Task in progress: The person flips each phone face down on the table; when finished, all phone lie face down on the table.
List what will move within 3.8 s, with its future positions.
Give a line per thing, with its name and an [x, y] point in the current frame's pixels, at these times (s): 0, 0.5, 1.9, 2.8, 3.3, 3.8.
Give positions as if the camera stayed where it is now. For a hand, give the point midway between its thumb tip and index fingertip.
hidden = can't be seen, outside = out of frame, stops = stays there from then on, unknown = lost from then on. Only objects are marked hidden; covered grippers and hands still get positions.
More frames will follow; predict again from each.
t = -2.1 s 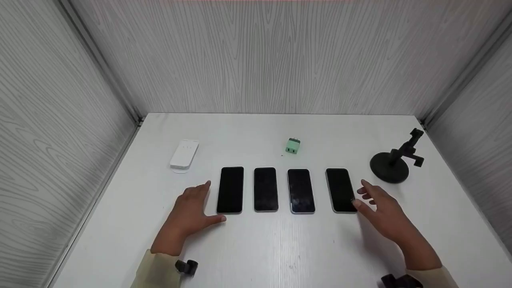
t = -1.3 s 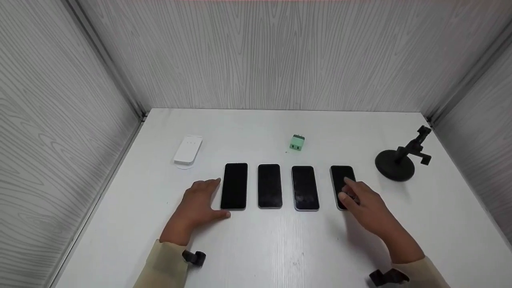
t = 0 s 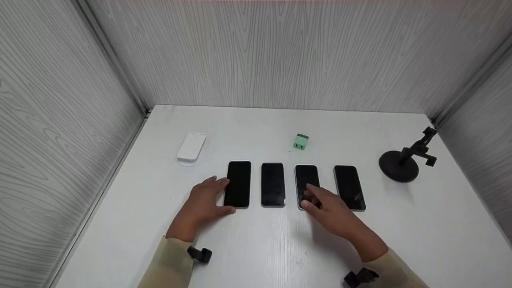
right hand: [301, 189] [285, 191] [253, 183] [243, 187] [245, 184] [243, 189]

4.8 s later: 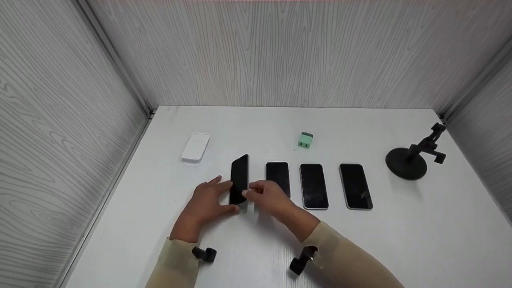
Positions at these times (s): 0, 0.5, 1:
right hand: [242, 185] [238, 195] [238, 193]

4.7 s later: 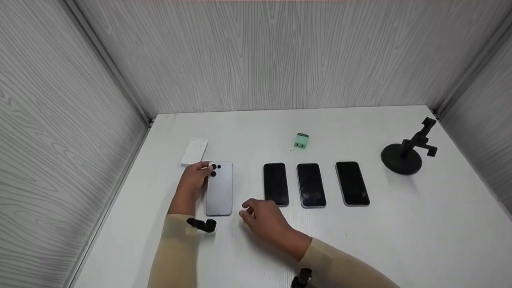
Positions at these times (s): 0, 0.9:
right hand: [238, 206] [226, 200]

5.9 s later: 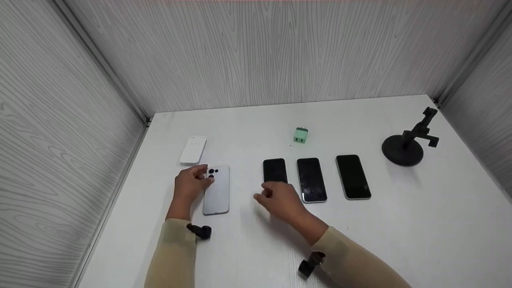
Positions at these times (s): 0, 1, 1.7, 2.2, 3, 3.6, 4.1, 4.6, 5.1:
left hand: [207, 168] [207, 168] [254, 177] [263, 184] [264, 183] [264, 183] [264, 184] [264, 183] [257, 165]
right hand: [255, 188] [281, 192] [280, 191] [281, 189] [280, 191] [279, 189] [274, 182] stops

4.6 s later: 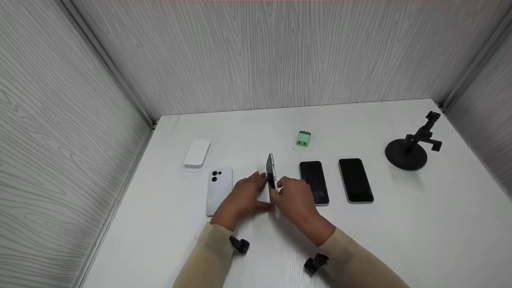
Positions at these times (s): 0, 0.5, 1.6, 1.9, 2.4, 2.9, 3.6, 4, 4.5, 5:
white smartphone with black screen: [271, 178] [272, 177] [271, 177] [265, 178] [267, 179] [267, 180] [267, 180] [267, 180] [267, 184] [265, 189]
left hand: [267, 185] [260, 168] [267, 151] [260, 155] [256, 154] [252, 153] [252, 154] [253, 155] [256, 162] [254, 169]
right hand: [272, 185] [273, 185] [271, 185] [266, 187] [264, 192] [272, 183] [273, 192] [273, 191] [272, 196] [270, 201]

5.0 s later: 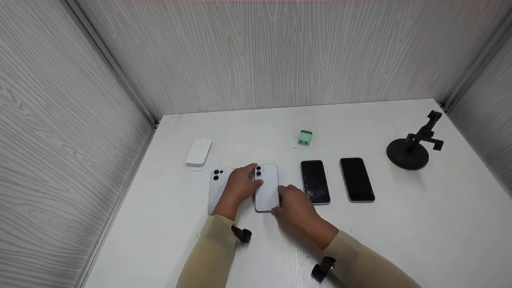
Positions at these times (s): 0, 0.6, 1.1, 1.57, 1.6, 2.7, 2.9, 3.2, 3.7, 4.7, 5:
right hand: [272, 200] [272, 199] [272, 198] [271, 198] [271, 198] [272, 199] [272, 201] [282, 192] [319, 191] stops

